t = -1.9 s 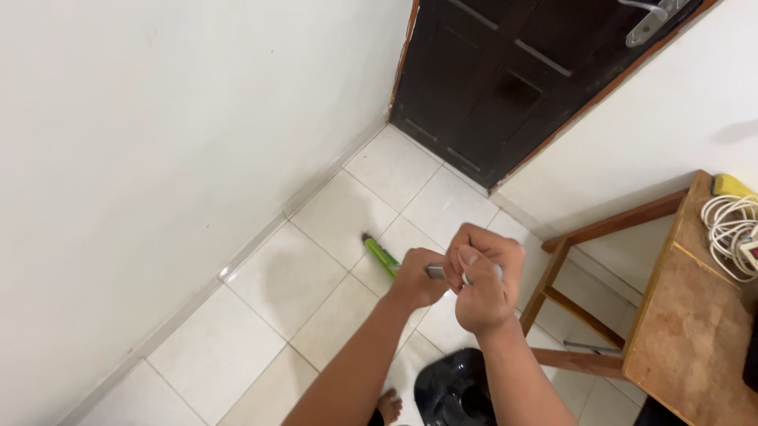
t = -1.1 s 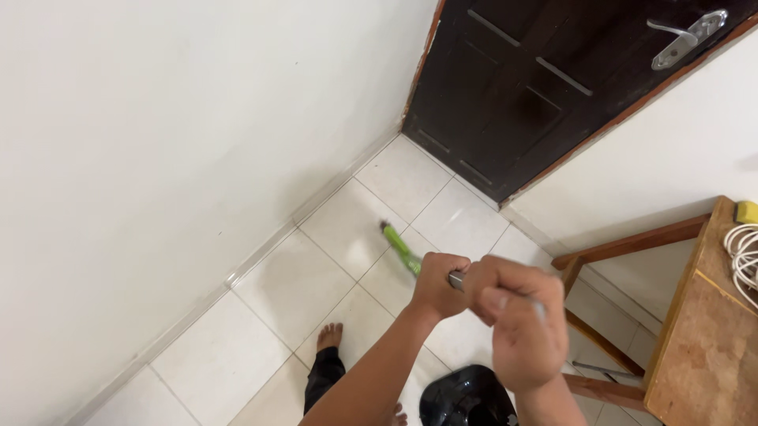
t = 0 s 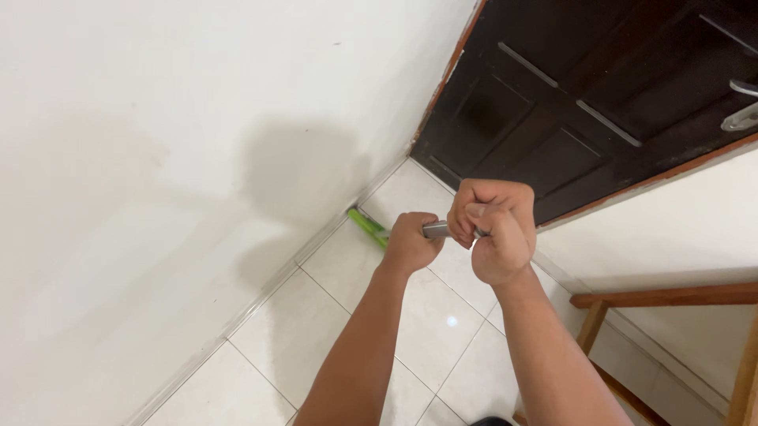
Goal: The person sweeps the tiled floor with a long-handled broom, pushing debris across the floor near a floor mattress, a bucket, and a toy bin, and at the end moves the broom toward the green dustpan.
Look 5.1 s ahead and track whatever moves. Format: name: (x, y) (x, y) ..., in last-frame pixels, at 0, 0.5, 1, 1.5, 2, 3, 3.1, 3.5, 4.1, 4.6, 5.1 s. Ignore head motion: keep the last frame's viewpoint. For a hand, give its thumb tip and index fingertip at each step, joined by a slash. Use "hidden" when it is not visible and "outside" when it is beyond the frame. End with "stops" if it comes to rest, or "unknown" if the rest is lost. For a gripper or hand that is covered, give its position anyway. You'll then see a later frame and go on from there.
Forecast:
green broom with long grey handle: (409, 232) (375, 354) (390, 310) (351, 327) (337, 388) outside outside outside outside outside outside
left hand: (441, 232)/(436, 235) (423, 310)/(413, 323) (429, 295)/(424, 288) (383, 323)/(368, 326) (376, 360)/(365, 368) outside outside outside outside outside outside
right hand: (482, 217)/(475, 233) (493, 321)/(483, 347) (429, 365)/(426, 364) (384, 412)/(394, 398) outside outside outside outside outside outside outside

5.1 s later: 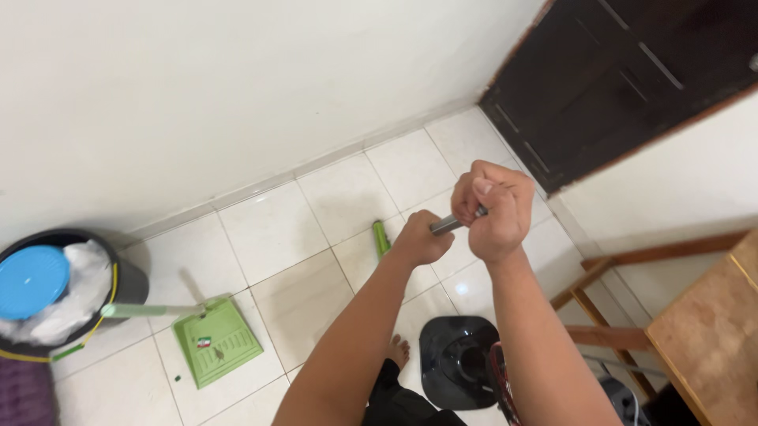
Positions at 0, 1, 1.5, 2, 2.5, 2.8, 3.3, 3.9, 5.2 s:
green broom with long grey handle: (422, 233) (331, 209) (328, 216) (327, 260) (289, 234) (264, 217) (288, 236) (293, 253) (315, 269)
left hand: (448, 237)/(436, 245) (359, 210)/(352, 205) (366, 211)/(359, 217) (369, 240)/(363, 246) (332, 219)/(327, 225) (305, 210)/(295, 217) (328, 221)/(315, 229) (345, 236)/(339, 246) (371, 257)/(353, 263)
right hand: (487, 185)/(482, 212) (325, 229)/(349, 236) (364, 215)/(378, 234) (353, 183)/(374, 224) (330, 202)/(352, 235) (305, 221)/(320, 242) (323, 197)/(339, 227) (345, 206)/(370, 236) (349, 203)/(373, 239)

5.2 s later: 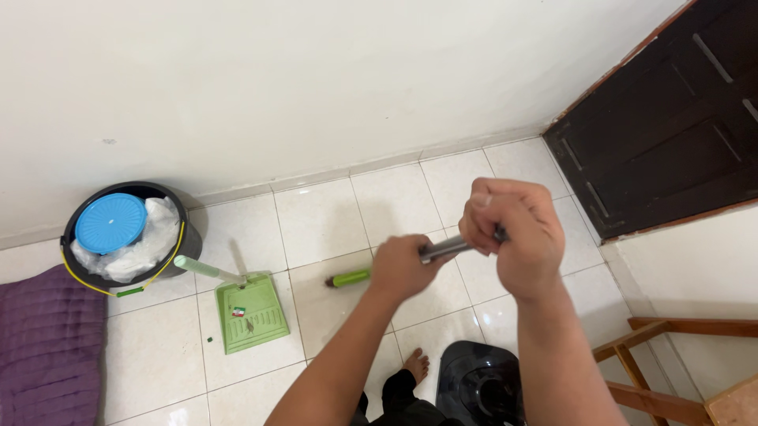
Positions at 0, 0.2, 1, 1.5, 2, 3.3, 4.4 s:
green broom with long grey handle: (407, 257) (407, 241) (403, 241) (386, 249) (329, 213) (415, 256) (346, 226)
left hand: (448, 256)/(429, 259) (448, 243)/(437, 237) (433, 246)/(423, 245) (432, 241)/(413, 243) (365, 210)/(352, 220) (449, 241)/(442, 249) (377, 221)/(368, 230)
right hand: (481, 200)/(498, 238) (518, 214)/(533, 256) (470, 219)/(462, 236) (478, 172)/(464, 215) (402, 218)/(391, 244) (495, 151)/(486, 190) (398, 219)/(404, 231)

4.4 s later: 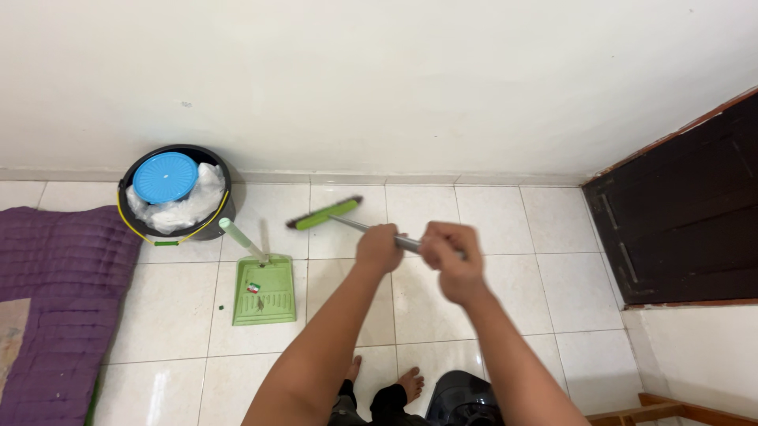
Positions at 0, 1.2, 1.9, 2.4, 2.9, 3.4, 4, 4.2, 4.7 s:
green broom with long grey handle: (377, 234) (394, 247) (389, 258) (432, 279) (490, 296) (476, 300) (445, 339) (447, 346) (435, 390)
left hand: (405, 235)/(395, 242) (429, 240)/(418, 252) (420, 250)/(412, 262) (464, 278)/(455, 284) (508, 311)/(503, 303) (502, 306)/(498, 309) (488, 336)/(480, 340) (496, 340)/(478, 354) (464, 369)/(453, 372)
right hand: (431, 239)/(433, 252) (505, 259)/(475, 273) (461, 234)/(472, 263) (534, 250)/(539, 289) (507, 321)/(499, 333) (550, 302)/(525, 327) (580, 363)/(529, 373) outside outside

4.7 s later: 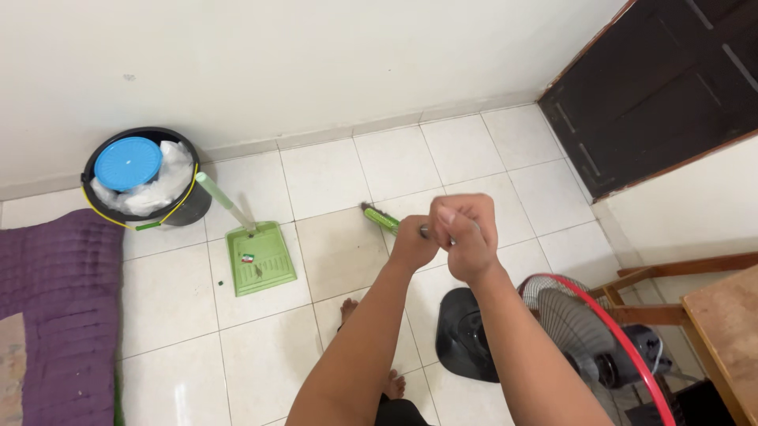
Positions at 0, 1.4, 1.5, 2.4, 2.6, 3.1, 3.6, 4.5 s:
green broom with long grey handle: (415, 230) (450, 304) (441, 304) (390, 370) (375, 373) (323, 305) (346, 364) outside
left hand: (441, 230)/(433, 237) (487, 272)/(475, 281) (471, 279)/(465, 282) (435, 328)/(425, 339) (426, 331)/(412, 342) (368, 295)/(352, 300) (393, 332)/(385, 329) (420, 416)/outside
right hand: (446, 212)/(453, 240) (557, 307)/(544, 331) (510, 322)/(507, 341) (505, 331)/(500, 367) (491, 424)/outside (357, 375)/(370, 380) (407, 350)/(403, 391) outside

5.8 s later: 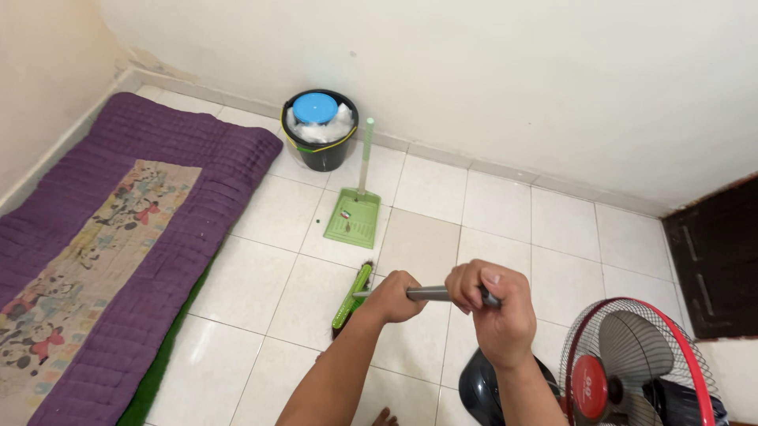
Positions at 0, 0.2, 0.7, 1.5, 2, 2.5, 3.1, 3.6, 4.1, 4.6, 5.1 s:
green broom with long grey handle: (394, 293) (392, 300) (293, 352) (250, 275) (252, 262) (236, 264) (267, 216) (254, 179) (238, 181) (206, 154) (228, 140)
left hand: (423, 298)/(407, 307) (429, 302)/(419, 310) (362, 341)/(342, 352) (300, 258)/(297, 268) (295, 253)/(290, 271) (293, 248)/(291, 272) (335, 220)/(317, 236) (302, 190)/(280, 200) (290, 189)/(274, 200) (263, 166)/(255, 178) (268, 150)/(259, 164)
right hand: (493, 275)/(482, 304) (519, 284)/(503, 317) (439, 301)/(399, 352) (226, 259)/(228, 265) (199, 277)/(231, 278) (214, 190)/(233, 230) (319, 99)/(313, 146) (304, 152)/(308, 165) (264, 137)/(265, 155) (219, 95)/(232, 118) (219, 131)/(227, 146)

